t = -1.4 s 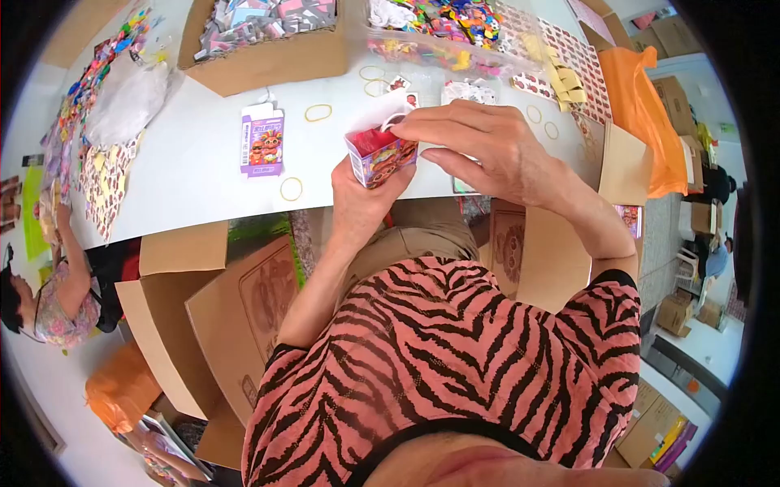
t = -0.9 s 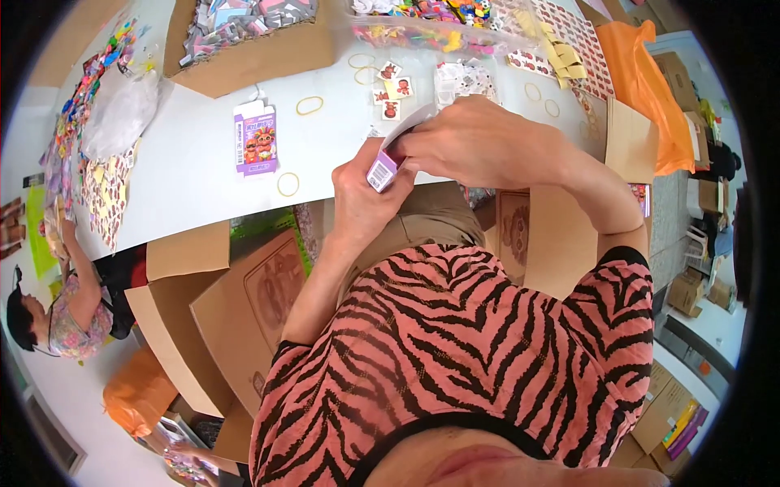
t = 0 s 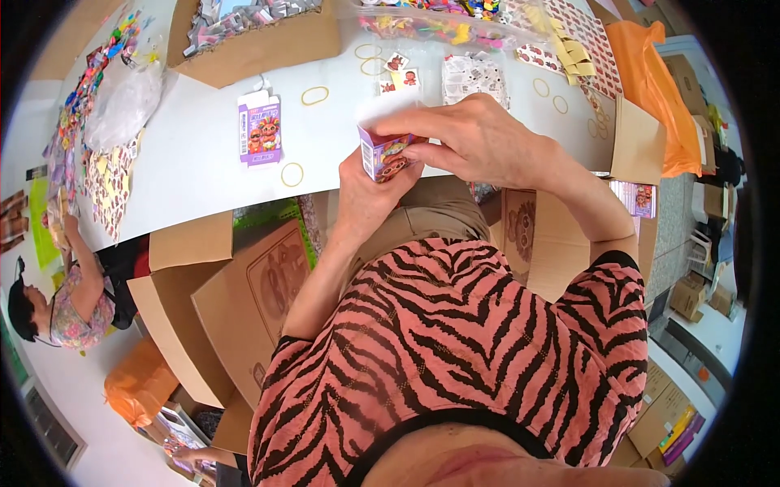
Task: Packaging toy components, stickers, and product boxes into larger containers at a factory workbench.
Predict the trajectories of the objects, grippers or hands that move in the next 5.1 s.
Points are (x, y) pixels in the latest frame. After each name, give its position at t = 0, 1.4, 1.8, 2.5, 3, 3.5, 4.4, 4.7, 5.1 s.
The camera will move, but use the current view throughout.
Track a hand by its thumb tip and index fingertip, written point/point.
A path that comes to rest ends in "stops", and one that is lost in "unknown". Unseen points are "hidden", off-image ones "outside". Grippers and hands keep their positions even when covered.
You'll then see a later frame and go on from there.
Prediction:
purple printed toy box: (389, 146) (408, 175) (422, 226) (441, 259) (437, 247) (444, 241) stops
red toy with white loop: hidden (399, 146) (410, 197) (419, 211) (425, 220) hidden hidden hidden hidden
left hand: (416, 166)/(403, 145) (405, 181)/(371, 140) (401, 226)/(387, 196) (414, 243)/(410, 230) (413, 232)/(406, 225) (412, 231)/(409, 222) (418, 231)/(417, 220) stops
right hand: (413, 153)/(380, 128) (429, 169)/(416, 139) (435, 213)/(420, 191) (449, 246)/(433, 228) (442, 240)/(429, 213) (446, 237)/(435, 219) (450, 229)/(440, 217) (445, 224)/(436, 217) (448, 228)/(435, 221)

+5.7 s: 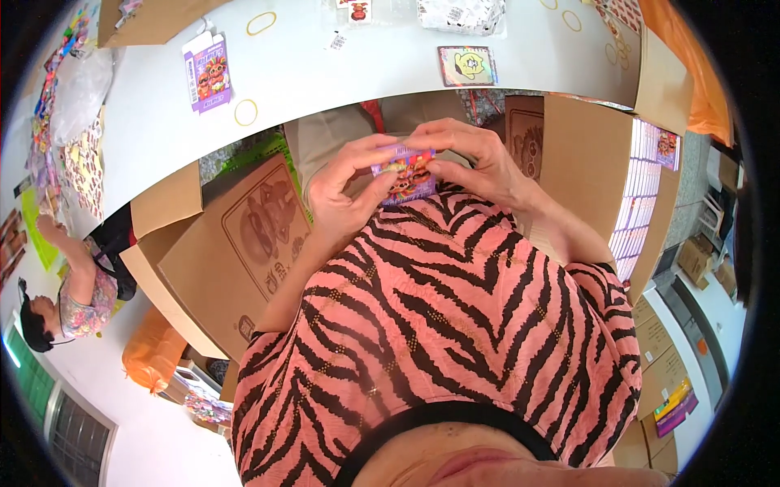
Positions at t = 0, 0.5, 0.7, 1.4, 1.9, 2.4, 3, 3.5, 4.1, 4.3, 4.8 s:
purple printed toy box: (405, 175) (412, 156) (457, 111) (565, 34) (571, 30) stops
purple printed toy box: (208, 73) (208, 73) (208, 73) (208, 73) (217, 64) (201, 57) (324, 37) (304, 43) (310, 59) (331, 76) (325, 88)
left hand: (394, 177)/(391, 151) (391, 166)/(380, 128) (382, 143)/(354, 84) (237, 80)/(185, 82) (242, 70)/(190, 65) (243, 62)/(178, 60) (362, 69)/(282, 13) (350, 60)/(278, 28) (346, 61)/(272, 23) (328, 74)/(296, 48) (318, 84)/(278, 48)
right hand: (430, 175)/(409, 150) (422, 165)/(410, 113) (449, 116)/(440, 79) (568, 23)/(569, 1) (484, 33)/(471, 10) (380, 34)/(360, 8) (351, 14)/(347, 18) outside (350, 40)/(336, 13) (368, 48)/(350, 28) (373, 42)/outside

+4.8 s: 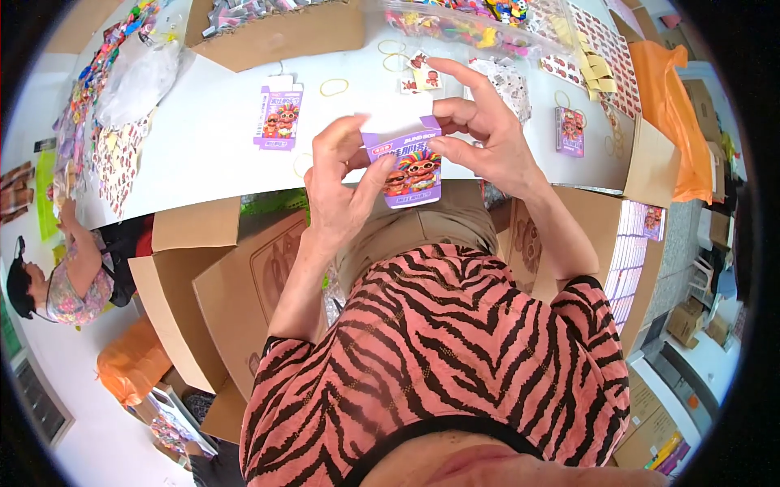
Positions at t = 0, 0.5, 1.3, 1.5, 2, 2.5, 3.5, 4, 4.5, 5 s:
purple printed toy box: (407, 167) (418, 215) (422, 245) (422, 253) (423, 200) (421, 178) (406, 158) (423, 184) (421, 198) (417, 198)
left hand: (387, 159)/(362, 122) (401, 199)/(397, 171) (407, 211)/(404, 208) (413, 213)/(410, 208) (440, 233)/(390, 158) (430, 195)/(397, 137) (427, 176)/(381, 128) (423, 170)/(384, 128) (410, 182)/(400, 155) (400, 168)/(392, 148)
right hand: (434, 136)/(427, 92) (440, 187)/(426, 171) (435, 216)/(428, 207) (436, 218)/(434, 214) (447, 171)/(443, 158) (441, 163)/(437, 153) (439, 151)/(431, 135) (436, 155)/(427, 131) (428, 169)/(417, 151) (438, 171)/(430, 139)

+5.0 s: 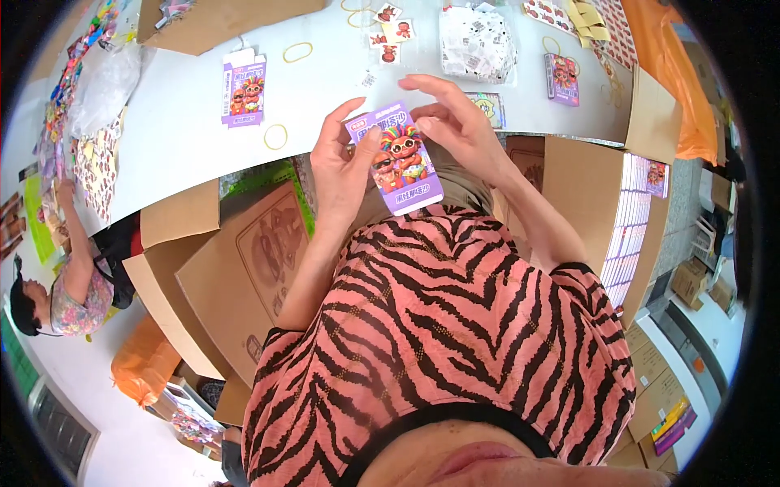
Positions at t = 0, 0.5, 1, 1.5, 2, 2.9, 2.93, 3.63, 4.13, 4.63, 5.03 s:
purple printed toy box: (397, 158) (417, 110) (395, 118) (317, 77) (337, 67) (352, 72) (351, 73) (338, 84) (359, 86) (346, 84) (342, 74)
grey foil card packet: hidden hidden hidden hidden hidden outside outside (292, 40) (346, 40) (330, 50) (310, 36)
left hand: (376, 127)/(366, 107) (383, 127)/(386, 100) (406, 139)/(403, 115) (331, 84)/(324, 72) (343, 78)/(331, 66) (358, 78)/(343, 59) (358, 78)/(343, 60) (350, 96)/(340, 73) (374, 100)/(364, 72) (359, 101)/(349, 79) (355, 94)/(346, 72)
right hand: (419, 127)/(407, 93) (420, 126)/(418, 93) (410, 134)/(409, 94) (398, 25)/(389, 7) outside outside outside (311, 10)/(301, 4) (382, 5)/(360, 0) (360, 12)/(333, 11) outside

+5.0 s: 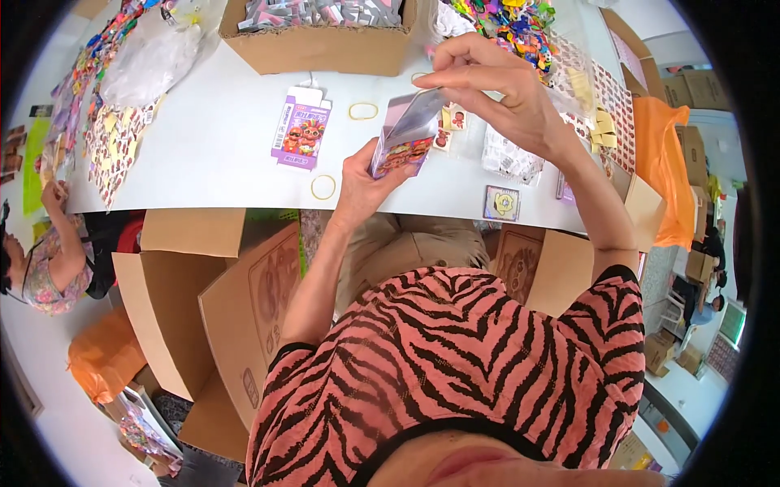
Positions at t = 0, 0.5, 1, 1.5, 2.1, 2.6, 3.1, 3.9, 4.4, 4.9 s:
purple printed toy box: (403, 146) (404, 153) (383, 144) (409, 153) (405, 140) (405, 144) (411, 148) (414, 150) (448, 158) (455, 165)
grey foil card packet: (417, 117) (405, 135) (379, 127) (414, 139) (408, 126) (405, 130) (411, 133) (414, 137) (452, 145) (434, 136)
small white printed label: hidden hidden hidden hidden hidden hidden hidden hidden (535, 109) (477, 148)
left hand: (412, 168)/(405, 145) (416, 170)/(409, 143) (403, 164)/(398, 142) (419, 172)/(411, 148) (419, 163)/(409, 141) (419, 166)/(410, 145) (423, 168)/(414, 146) (426, 172)/(419, 149) (451, 178)/(448, 152) (464, 184)/(461, 156)
right hand: (453, 93)/(428, 83) outside (468, 124)/(464, 111) (480, 111)/(481, 105) (493, 128)/(487, 114) (487, 146)/(487, 131) (491, 143)/(490, 138) (489, 140)/(486, 132) (543, 120)/(538, 118) (494, 157)/(493, 150)

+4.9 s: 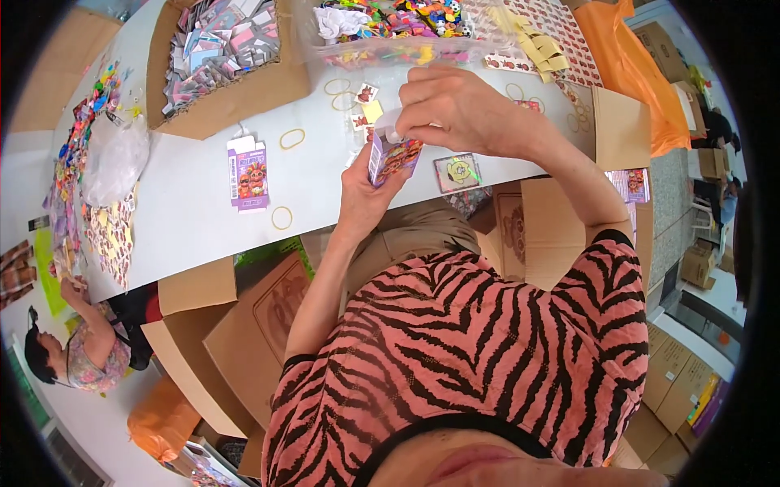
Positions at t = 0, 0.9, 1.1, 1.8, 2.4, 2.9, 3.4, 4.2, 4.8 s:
purple printed toy box: (394, 155) (323, 152) (308, 156) (316, 148) (319, 149) (324, 152) (366, 144) (354, 152) (344, 159)
grey foil card packet: (360, 136) (313, 136) (298, 142) (306, 136) (310, 136) (317, 138) (361, 124) (346, 133) (333, 141)
red toy with yellow loop: hidden hidden hidden (421, 17) (436, 27) (435, 20) (356, 63) hidden hidden
left hand: (408, 170)/(397, 143) (351, 160)/(335, 139) (336, 162)/(321, 139) (345, 156)/(334, 133) (346, 159)/(336, 136) (350, 163)/(338, 138) (382, 162)/(369, 135) unknown
right hand: (415, 134)/(410, 128) (396, 13)/(389, 12) (394, 33)/(379, 28) (424, 11)/(425, 9) (431, 23)/(433, 20) (430, 11)/(431, 8) (372, 39)/(363, 41) (365, 134)/(341, 124) (377, 147)/(338, 108)

